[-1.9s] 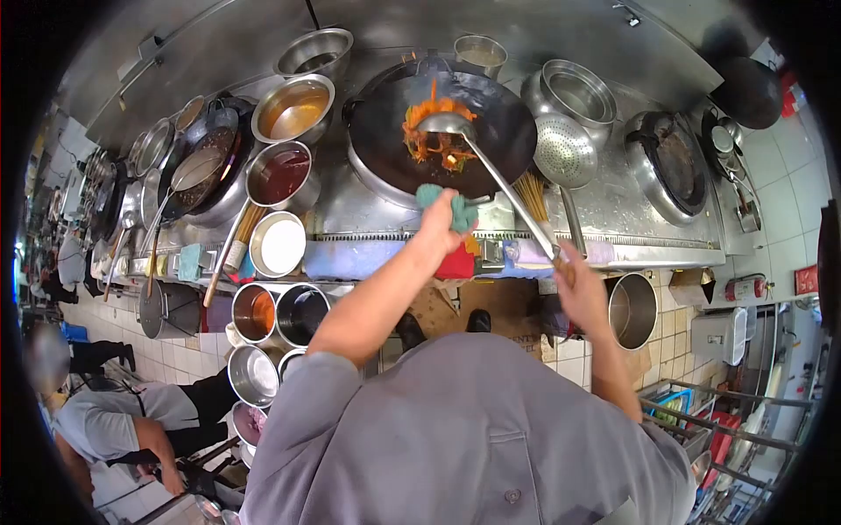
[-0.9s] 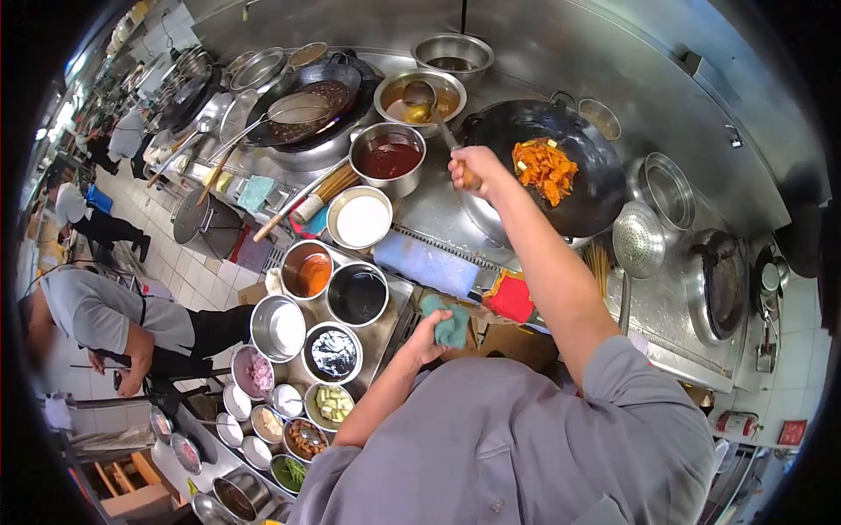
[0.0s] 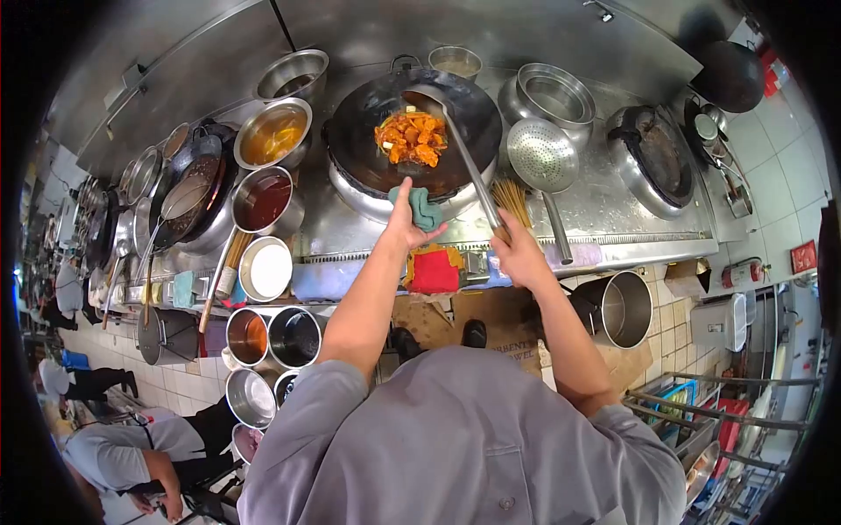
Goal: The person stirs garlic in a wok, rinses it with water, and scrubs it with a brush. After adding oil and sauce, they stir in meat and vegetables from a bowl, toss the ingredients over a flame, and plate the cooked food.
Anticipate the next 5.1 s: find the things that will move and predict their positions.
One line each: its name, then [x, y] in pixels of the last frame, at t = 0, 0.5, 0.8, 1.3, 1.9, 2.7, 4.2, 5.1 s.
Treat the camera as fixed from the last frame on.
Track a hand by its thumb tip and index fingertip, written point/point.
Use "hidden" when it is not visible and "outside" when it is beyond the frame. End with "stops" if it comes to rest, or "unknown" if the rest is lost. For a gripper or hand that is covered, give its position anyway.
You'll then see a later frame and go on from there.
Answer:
black wok: [413, 135] [419, 159] [418, 159] [420, 151] [420, 149] [437, 158] [409, 166] [445, 207]
long metal ladle with wooden handle: [461, 148] [503, 215] [463, 159] [491, 202] [515, 171] [505, 199] [435, 264] [489, 333]
green cloth: [418, 207] [432, 230] [432, 250] [429, 219] [433, 224] [434, 236] [403, 259] [405, 307]
orange stir-fried meat and vegetables: [411, 138] [413, 155] [407, 117] [417, 154] [414, 153] [434, 152] [414, 193] [458, 240]
left hand: [410, 178]/[431, 192] [437, 208]/[442, 211] [438, 233]/[442, 235] [437, 206]/[444, 209] [441, 206]/[447, 211] [437, 214]/[444, 218] [411, 246]/[414, 250] [418, 294]/[420, 299]
right hand: [494, 239]/[496, 214] [591, 278]/[576, 243] [527, 226]/[515, 199] [572, 253]/[556, 227] [573, 230]/[568, 209] [556, 222]/[534, 227] [464, 317]/[448, 307] [503, 371]/[490, 365]

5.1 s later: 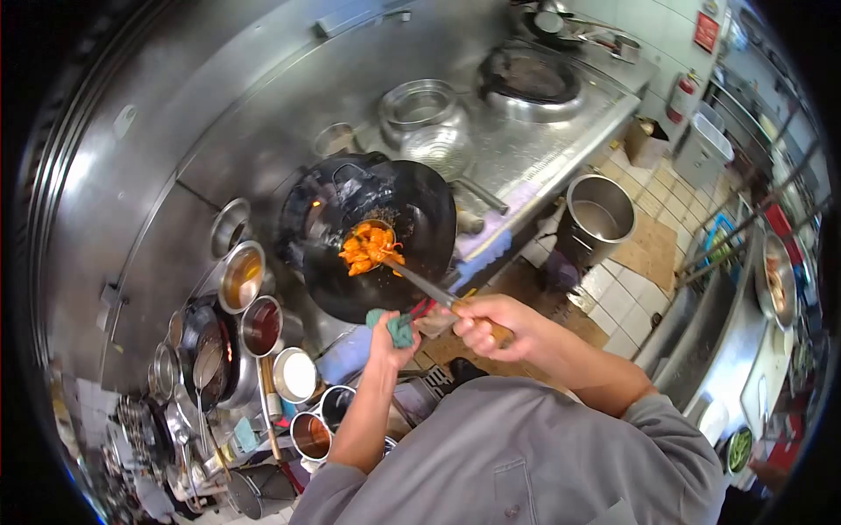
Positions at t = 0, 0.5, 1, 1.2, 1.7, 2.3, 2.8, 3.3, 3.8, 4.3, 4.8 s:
black wok: [378, 241] [644, 269] [698, 296] [686, 300] [672, 305] [666, 310] [665, 317] [661, 317] [667, 312] [656, 313] [654, 300]
long metal ladle with wooden handle: [427, 287] [672, 344] [711, 351] [719, 378] [703, 436] [705, 447] [709, 440] [706, 437] [686, 379] [653, 312] [656, 338]
green cloth: [393, 327] [584, 342] [637, 303] [634, 290] [619, 284] [615, 288] [616, 293] [612, 294] [620, 300] [612, 307] [607, 282]
orange stir-fried meat and vegetables: [369, 247] [615, 246] [710, 287] [731, 334] [713, 428] stops
left hand: [395, 311]/[400, 314] [595, 333]/[594, 342] [647, 305]/[641, 313] [643, 295]/[638, 300] [629, 290]/[622, 294] [625, 294]/[619, 298] [625, 301]/[619, 305] [622, 301]/[615, 305] [630, 306]/[624, 308] [621, 313]/[616, 314] [616, 290]/[610, 291]
right hand: [461, 308]/[450, 311] [668, 416]/[663, 400] [682, 397]/[682, 383] [686, 417]/[690, 402] [664, 438]/[667, 443] [663, 445]/[666, 455] [668, 440]/[673, 449] [658, 437]/[671, 452] [648, 399]/[652, 404] [634, 338]/[636, 339] [627, 363]/[629, 364]

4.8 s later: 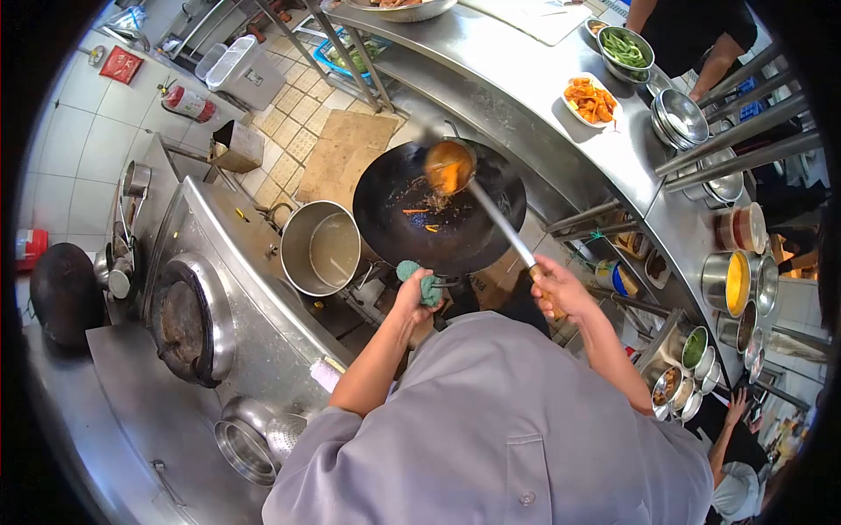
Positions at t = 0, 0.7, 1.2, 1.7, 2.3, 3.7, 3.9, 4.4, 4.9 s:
black wok: [439, 206] [428, 205] [418, 198] [422, 204] [445, 213] [458, 234] [462, 233] [468, 231] [471, 235]
long metal ladle with wooden handle: [498, 220] [459, 251] [483, 242] [467, 249] [467, 254] [662, 154] [632, 163] [629, 167] [644, 159]
green cloth: [420, 282] [417, 273] [414, 280] [401, 278] [432, 274] [433, 285] [438, 284] [443, 281] [448, 284]
left hand: [431, 269]/[431, 274] [425, 263]/[427, 267] [422, 272]/[418, 272] [408, 264]/[410, 270] [439, 261]/[437, 267] [442, 271]/[444, 276] [447, 271]/[448, 276] [452, 267]/[455, 275] [458, 269]/[458, 277]
right hand: [535, 279]/[529, 260] [525, 291]/[507, 282] [518, 293]/[515, 272] [532, 294]/[513, 282] [522, 291]/[512, 290] [652, 253]/[667, 223] [618, 262]/[635, 234] [615, 263]/[632, 236] [632, 251]/[648, 226]

